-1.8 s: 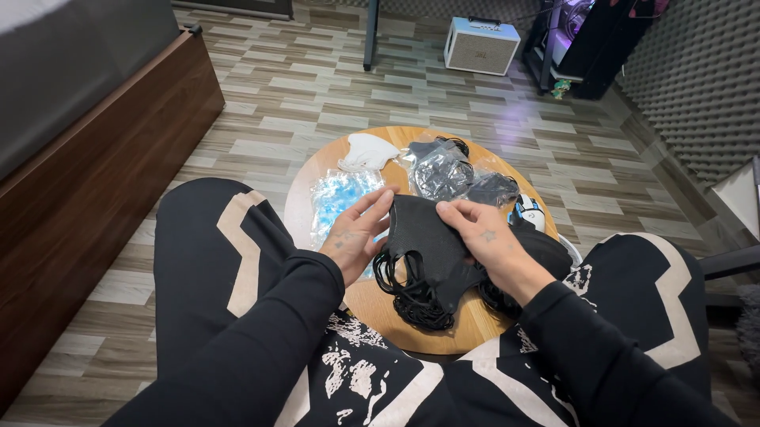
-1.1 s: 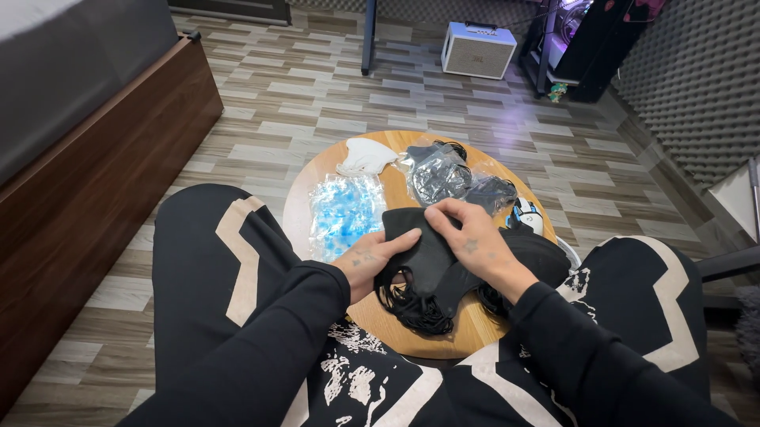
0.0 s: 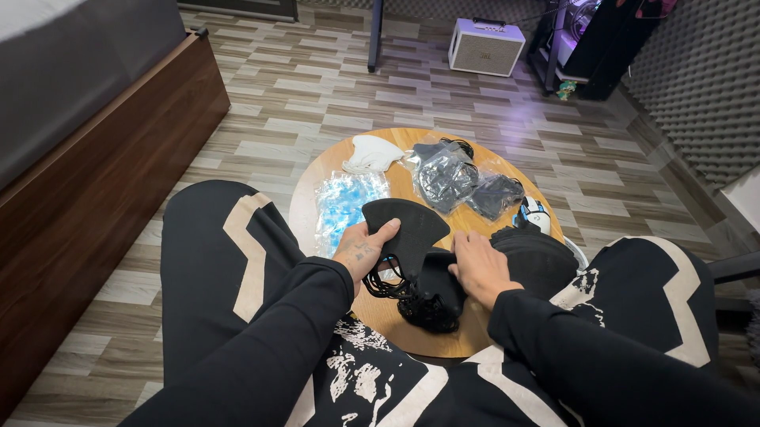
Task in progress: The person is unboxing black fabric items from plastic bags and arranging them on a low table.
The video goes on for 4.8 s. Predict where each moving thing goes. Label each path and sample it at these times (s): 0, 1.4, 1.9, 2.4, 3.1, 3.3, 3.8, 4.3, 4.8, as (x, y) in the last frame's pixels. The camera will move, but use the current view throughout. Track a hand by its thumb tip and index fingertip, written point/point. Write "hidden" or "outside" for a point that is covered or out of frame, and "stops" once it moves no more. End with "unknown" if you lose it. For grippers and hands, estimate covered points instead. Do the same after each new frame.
stack of black face masks: (404, 231) (397, 215) (414, 233) (420, 232) (425, 235) (424, 233) (424, 235) (399, 224) (399, 226)
left hand: (404, 218)/(398, 225) (404, 210)/(399, 222) (428, 222)/(425, 234) (413, 200)/(418, 223) (395, 194)/(403, 192) (391, 189)/(403, 189) (405, 189)/(416, 205) (400, 219)/(394, 228) (400, 220)/(392, 228)
right hand: (452, 271)/(459, 254) (440, 218)/(439, 217) (431, 213)/(437, 209) (433, 207)/(439, 202) (442, 207)/(426, 215) (438, 204)/(424, 218) (437, 199)/(429, 210) (447, 251)/(449, 248) (449, 278)/(457, 254)

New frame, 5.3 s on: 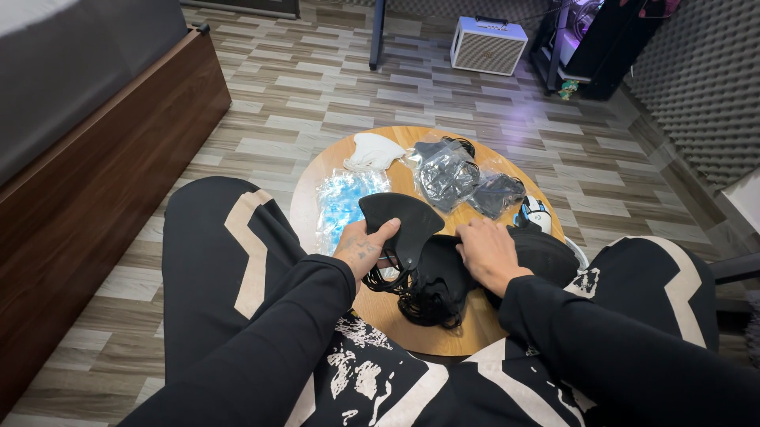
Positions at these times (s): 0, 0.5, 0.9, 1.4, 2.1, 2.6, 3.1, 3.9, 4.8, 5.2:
stack of black face masks: (401, 225) (397, 214) (397, 205) (415, 224) (427, 232) (426, 234) (417, 229) (403, 227) (390, 214) (407, 219)
black face mask: (457, 259) (477, 214) (433, 239) (423, 231) hidden hidden hidden hidden hidden hidden
black face mask: hidden hidden hidden hidden hidden hidden hidden (441, 273) (486, 261) (424, 245)
left hand: (402, 217)/(395, 225) (398, 209)/(391, 217) (412, 211)/(404, 224) (431, 218)/(426, 234) (415, 196)/(415, 211) (393, 189)/(406, 191) (424, 220)/(418, 234) (405, 215)/(396, 225) (391, 204)/(383, 214) (412, 224)/(408, 232)
right hand: (459, 246)/(463, 240) (492, 197)/(485, 191) (445, 211)/(436, 207) (432, 204)/(440, 204) (441, 199)/(439, 207) (441, 207)/(431, 224) (444, 199)/(436, 213) (453, 279)/(461, 253) (488, 241)/(485, 239) (429, 225)/(429, 221)

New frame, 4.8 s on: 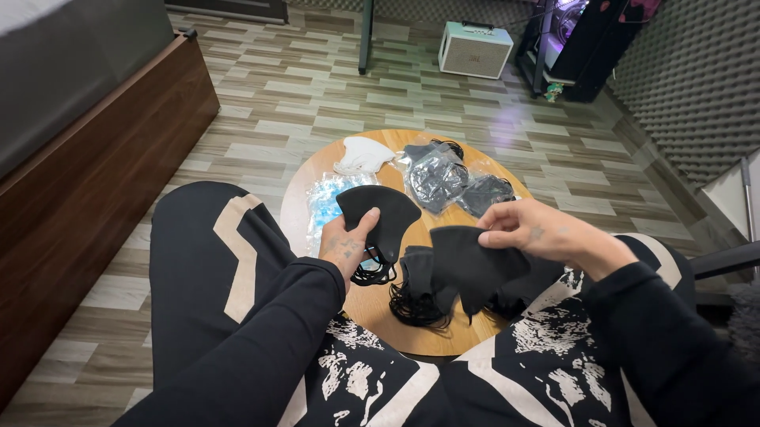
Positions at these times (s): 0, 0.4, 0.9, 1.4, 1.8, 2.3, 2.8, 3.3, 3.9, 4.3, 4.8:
stack of black face masks: (380, 217) (396, 222) (410, 234) (416, 237) (421, 237) (419, 237) (417, 239) (395, 226) (393, 227) (396, 226) (385, 217)
black face mask: (475, 261) (414, 246) (416, 239) hidden hidden hidden hidden hidden hidden hidden hidden
black face mask: hidden hidden hidden hidden hidden hidden hidden (429, 275) (429, 275) (440, 263) (446, 249)
left hand: (380, 207)/(373, 217) (402, 226)/(398, 234) (417, 222)/(414, 242) (413, 212)/(417, 233) (392, 197)/(397, 196) (390, 194)/(399, 193) (419, 227)/(413, 237) (391, 217)/(386, 226) (392, 216)/(384, 222) (393, 215)/(387, 223) (380, 206)/(372, 214)
right hand: (476, 241)/(474, 239) (418, 227)/(418, 223) (425, 217)/(431, 212) (429, 206)/(428, 212) (437, 215)/(425, 226) (432, 214)/(420, 232) (435, 206)/(429, 216) (443, 272)/(449, 252) (445, 269)/(452, 248) (454, 250)/(459, 244) (459, 218)/(454, 213)

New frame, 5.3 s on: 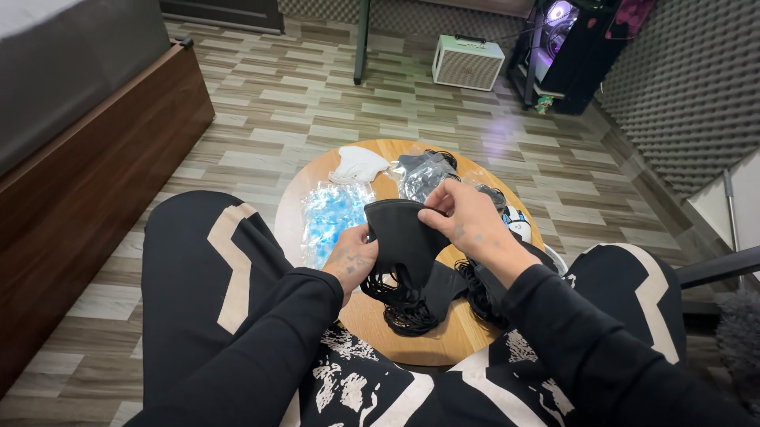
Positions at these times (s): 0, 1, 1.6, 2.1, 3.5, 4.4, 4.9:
stack of black face masks: (401, 232) (416, 244) (408, 241) (399, 235) (386, 237) (381, 223) (399, 233)
black face mask: hidden hidden hidden hidden (434, 271) (412, 244) (411, 248)
left hand: (409, 229)/(403, 241) (388, 199)/(385, 196) (373, 194)/(385, 197) (405, 228)/(396, 239) (389, 227)/(379, 237) (400, 228)/(392, 244) (392, 198)/(403, 228)
right hand: (421, 217)/(428, 209) (428, 213)/(420, 227) (416, 213)/(407, 230) (419, 205)/(414, 219) (446, 254)/(446, 252) (422, 225)/(424, 218) (418, 218)/(428, 215)

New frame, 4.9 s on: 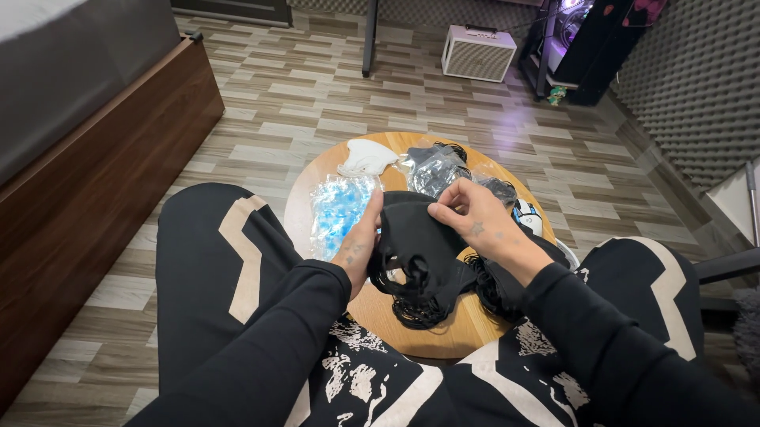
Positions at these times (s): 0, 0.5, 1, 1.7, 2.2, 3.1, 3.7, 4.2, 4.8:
stack of black face masks: (410, 225) (421, 237) (424, 238) (416, 237) (396, 227) (396, 227) (387, 219) (395, 222) (415, 232)
black face mask: hidden hidden hidden hidden (434, 276) (434, 276) (463, 261) (418, 241) hidden
left hand: (403, 190)/(413, 220) (412, 206)/(407, 215) (392, 192)/(405, 194) (423, 219)/(421, 232) (397, 215)/(385, 223) (397, 213)/(385, 221) (389, 206)/(376, 216) (411, 224)/(405, 233) (419, 208)/(407, 214)
right hand: (429, 210)/(439, 207) (431, 206)/(429, 204) (431, 207)/(420, 218) (422, 199)/(417, 209) (443, 258)/(447, 254) (447, 264)/(455, 252) (477, 235)/(469, 234) (428, 220)/(432, 216) (428, 210)/(436, 207)

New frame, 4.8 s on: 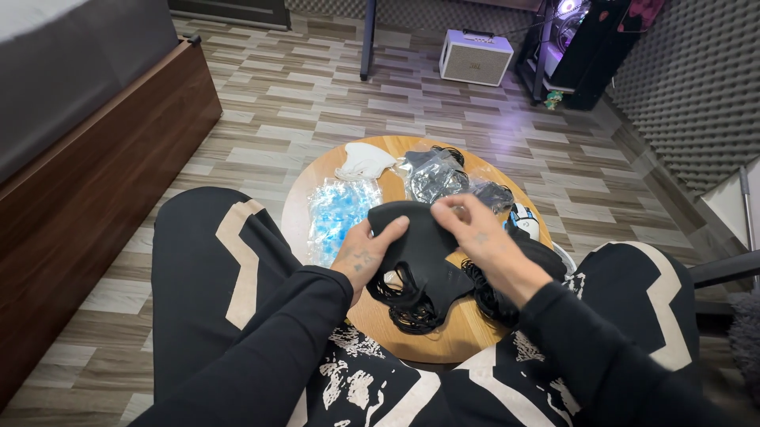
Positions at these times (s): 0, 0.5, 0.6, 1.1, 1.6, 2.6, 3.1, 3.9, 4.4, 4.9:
stack of black face masks: (412, 237) (454, 238) (465, 245) (458, 250) (465, 252) (411, 237) (402, 225) (433, 213) (426, 255) (501, 174)
clear plastic bag with blue print: (340, 213) (340, 213) (340, 213) (340, 213) (364, 223) (377, 220) (364, 226) (399, 161) (420, 187) (434, 214)
left hand: (415, 213)/(403, 219) (386, 210)/(377, 218) (364, 218)/(353, 226) (332, 266)/(309, 259) (312, 266)/(311, 255) (344, 228)/(334, 239) (356, 225)/(341, 231) (334, 149)/(363, 190) (402, 173)/(393, 180) (411, 203)/(406, 197)
right hand: (425, 216)/(433, 212) (454, 226)/(461, 233) (469, 228)/(473, 234) (461, 235)/(472, 245) (464, 234)/(487, 246) (425, 224)/(420, 241) (422, 206)/(422, 219) (439, 191)/(441, 198) (437, 243)/(447, 250) (503, 160)/(509, 153)

